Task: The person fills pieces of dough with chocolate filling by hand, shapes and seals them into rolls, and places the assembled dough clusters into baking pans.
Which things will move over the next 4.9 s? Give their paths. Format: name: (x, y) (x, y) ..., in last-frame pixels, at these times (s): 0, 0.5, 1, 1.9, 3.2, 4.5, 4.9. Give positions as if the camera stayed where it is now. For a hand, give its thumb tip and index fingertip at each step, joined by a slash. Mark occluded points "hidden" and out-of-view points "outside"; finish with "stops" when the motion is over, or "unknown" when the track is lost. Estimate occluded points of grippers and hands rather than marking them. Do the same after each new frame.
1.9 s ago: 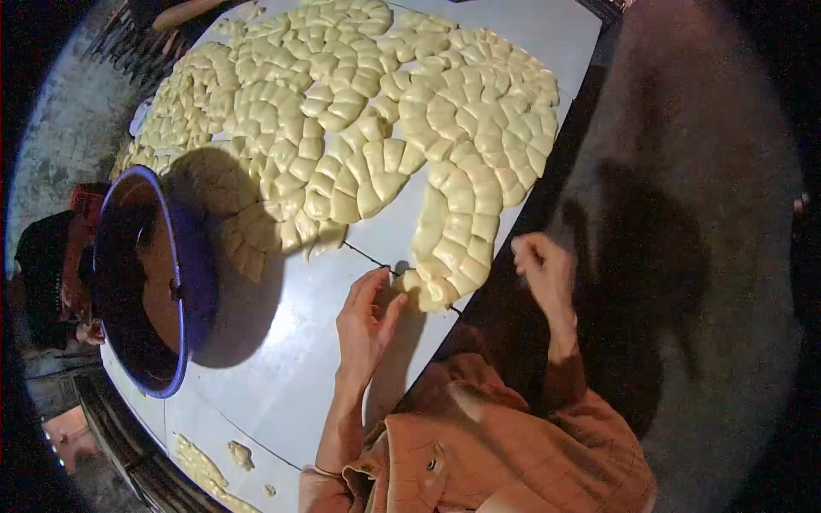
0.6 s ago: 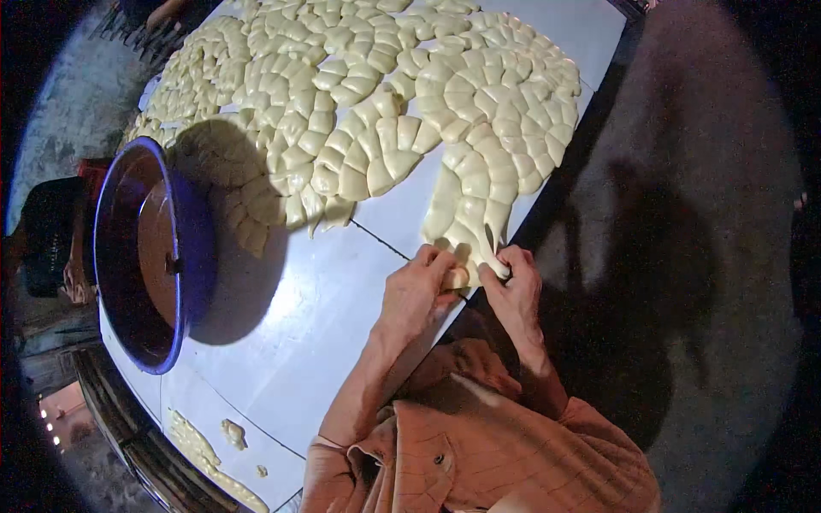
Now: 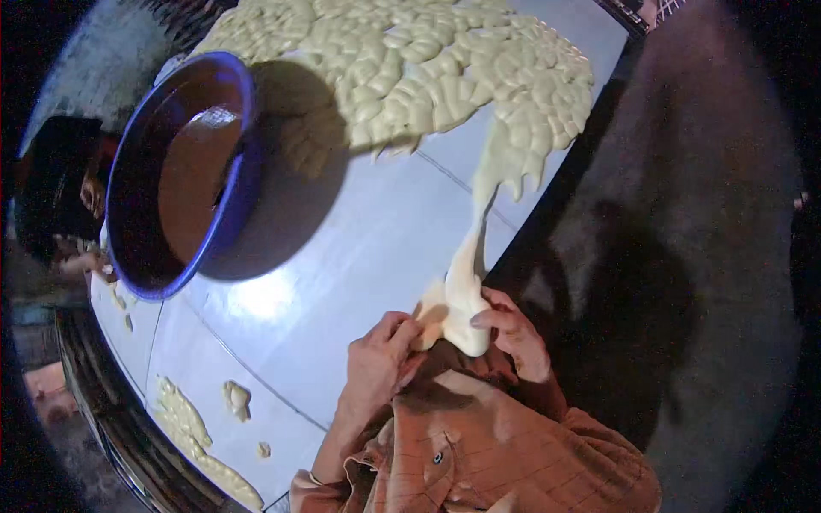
long strip of dough: (455, 314) (276, 357) (294, 315) (305, 312) (284, 321) (212, 383) (212, 383)
filled dough roll: hidden hidden hidden hidden (341, 276) (226, 369) (160, 252)
left hand: (419, 354)/(417, 326) (276, 382)/(253, 368) (282, 353)/(243, 320) (303, 301)/(297, 279) (343, 282)/(338, 264) (295, 327)/(217, 302) (264, 336)/(240, 313)
right hand: (477, 319)/(458, 291) (296, 338)/(301, 322) (334, 280)/(349, 269) (342, 298)/(327, 272) (348, 274)/(349, 261) (255, 331)/(246, 311) (174, 225)/(177, 218)

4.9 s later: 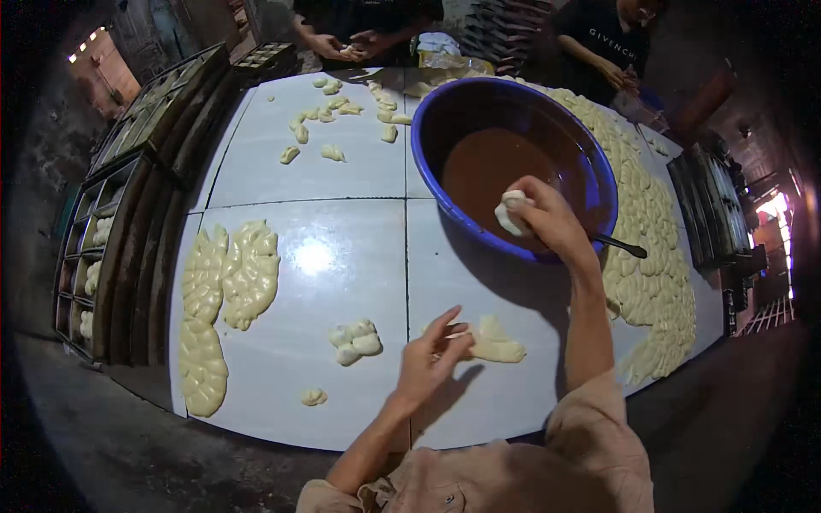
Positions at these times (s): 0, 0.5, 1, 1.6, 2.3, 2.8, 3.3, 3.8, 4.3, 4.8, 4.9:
filled dough roll: (513, 213) (513, 220) (464, 305) (433, 332) (409, 357) (393, 329) stops
filled dough roll: hidden hidden hidden hidden hidden hidden hidden (511, 323) (528, 320) (539, 325) (544, 325)
left hand: (469, 339)/(457, 303) (474, 328)/(472, 309) (444, 303)/(446, 295) (430, 310)/(434, 302) (403, 336)/(411, 327) (392, 336)/(384, 322) (454, 351)/(444, 322) (494, 345)/(484, 316) (493, 340)/(490, 334) (523, 349)/(516, 311) (525, 349)/(521, 327)
right hand: (514, 205)/(510, 200) (507, 206)/(505, 211) (467, 317)/(470, 290) (442, 343)/(435, 318) (424, 358)/(425, 345) (425, 321)/(421, 310) (510, 357)/(523, 334) (507, 330)/(505, 317) (526, 328)/(527, 322) (531, 337)/(532, 326) (534, 336)/(536, 329)

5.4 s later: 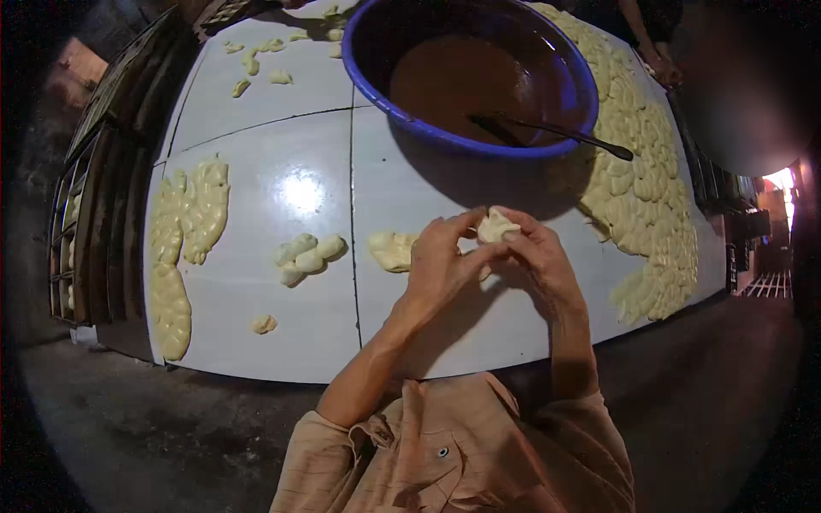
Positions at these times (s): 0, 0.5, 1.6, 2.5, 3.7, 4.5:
filled dough roll: (495, 227) (469, 214) (451, 122) (381, 195) (351, 248) (319, 240)
left hand: (498, 252)/(478, 210) (479, 227)/(411, 166) (420, 213)/(422, 197) (353, 199)/(365, 198) (343, 237)/(350, 225) (328, 263)/(312, 233)
right hand: (511, 229)/(495, 211) (462, 230)/(471, 201) (446, 110)/(448, 115) (383, 208)/(376, 176) (348, 230)/(355, 219) (334, 226)/(335, 223)

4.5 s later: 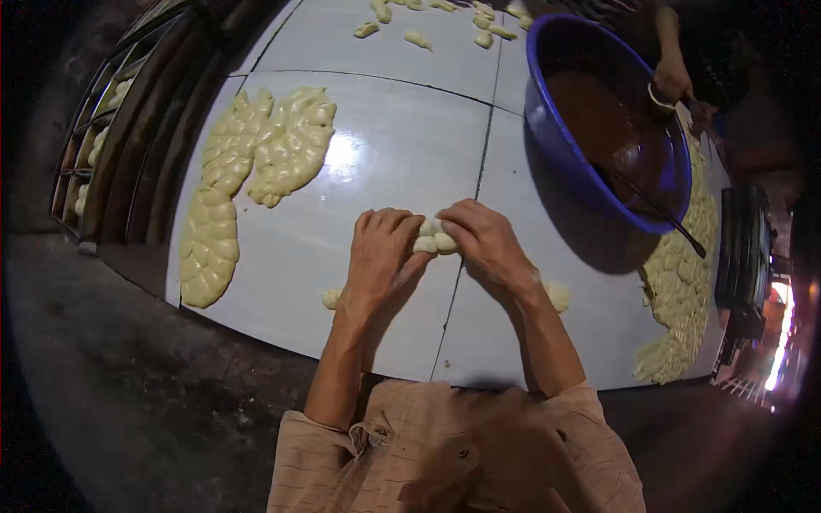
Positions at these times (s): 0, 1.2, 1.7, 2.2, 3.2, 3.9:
long strip of dough: (553, 295) (508, 265) stops
filled dough roll: hidden (556, 299) (571, 294) (590, 284) (595, 196) (526, 221)
left hand: (430, 253)/(423, 217) (533, 294)/(541, 288) (580, 312)/(577, 274) (616, 315)/(611, 234) (576, 205)/(586, 205) (529, 204)/(525, 192)
right hand: (453, 220)/(448, 215) (552, 303)/(551, 295) (589, 297)/(585, 279) (604, 284)/(606, 271) (617, 170)/(609, 167) (533, 220)/(527, 206)

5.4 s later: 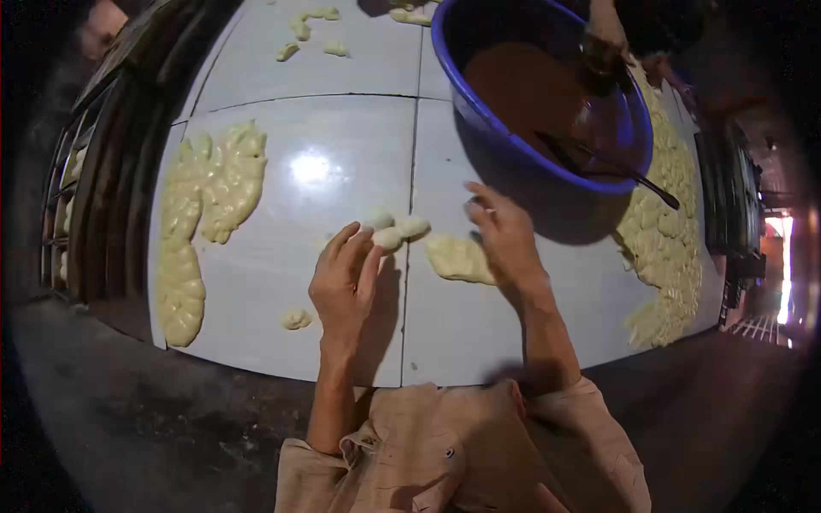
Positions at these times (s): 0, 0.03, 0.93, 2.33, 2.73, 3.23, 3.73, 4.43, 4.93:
long strip of dough: (460, 259) (460, 259) (457, 263) (496, 259) (488, 261) (480, 260) (490, 270) (489, 263) (493, 264)
small dough scrap: hidden hidden hidden hidden (526, 249) (522, 250) (622, 283) (580, 248) (583, 255)
left hand: (374, 246)/(367, 227) (384, 249)/(377, 231) (461, 290)/(453, 267) (487, 243)/(488, 224) (497, 258)/(496, 213) (502, 263)/(501, 249) (496, 252)/(490, 239) (470, 259)/(470, 224) (465, 273)/(488, 230)
right hand: (461, 220)/(460, 204) (481, 220)/(480, 205) (477, 264)/(477, 241) (521, 244)/(518, 232) (513, 266)/(511, 243) (507, 257)/(509, 246) (643, 266)/(620, 243) (572, 247)/(585, 240) (505, 285)/(529, 255)

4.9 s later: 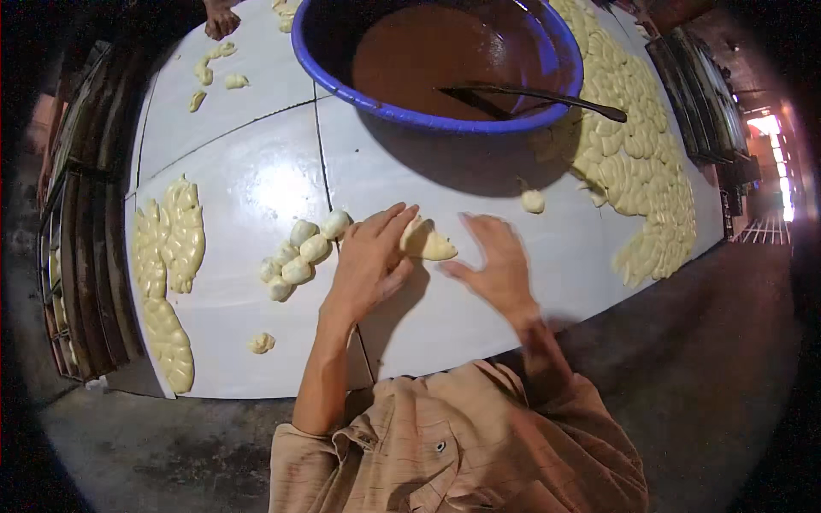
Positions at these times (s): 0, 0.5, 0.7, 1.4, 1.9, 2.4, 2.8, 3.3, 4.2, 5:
long strip of dough: (425, 241) (432, 244) (416, 245) (381, 243) (381, 243) (381, 243) (381, 243) hidden hidden hidden
filled dough roll: hidden (462, 244) (468, 245) (482, 233) (475, 228) (461, 141) (438, 110) (448, 90) (375, 199) (383, 249)
left hand: (404, 257)/(411, 207) (432, 261)/(430, 216) (438, 259)/(445, 217) (472, 291)/(445, 206) (476, 256)/(427, 189) (481, 241)/(434, 178) (427, 229)/(425, 207) (432, 218)/(434, 200) (369, 197)/(367, 180) (383, 247)/(391, 227)
right hand: (454, 256)/(472, 218) (455, 250)/(453, 239) (458, 249)/(460, 235) (501, 243)/(485, 216) (473, 239)/(482, 212) (474, 110)/(467, 107) (435, 116)/(440, 115) (435, 76)/(437, 86) (380, 204)/(381, 197) (380, 229)/(394, 225)

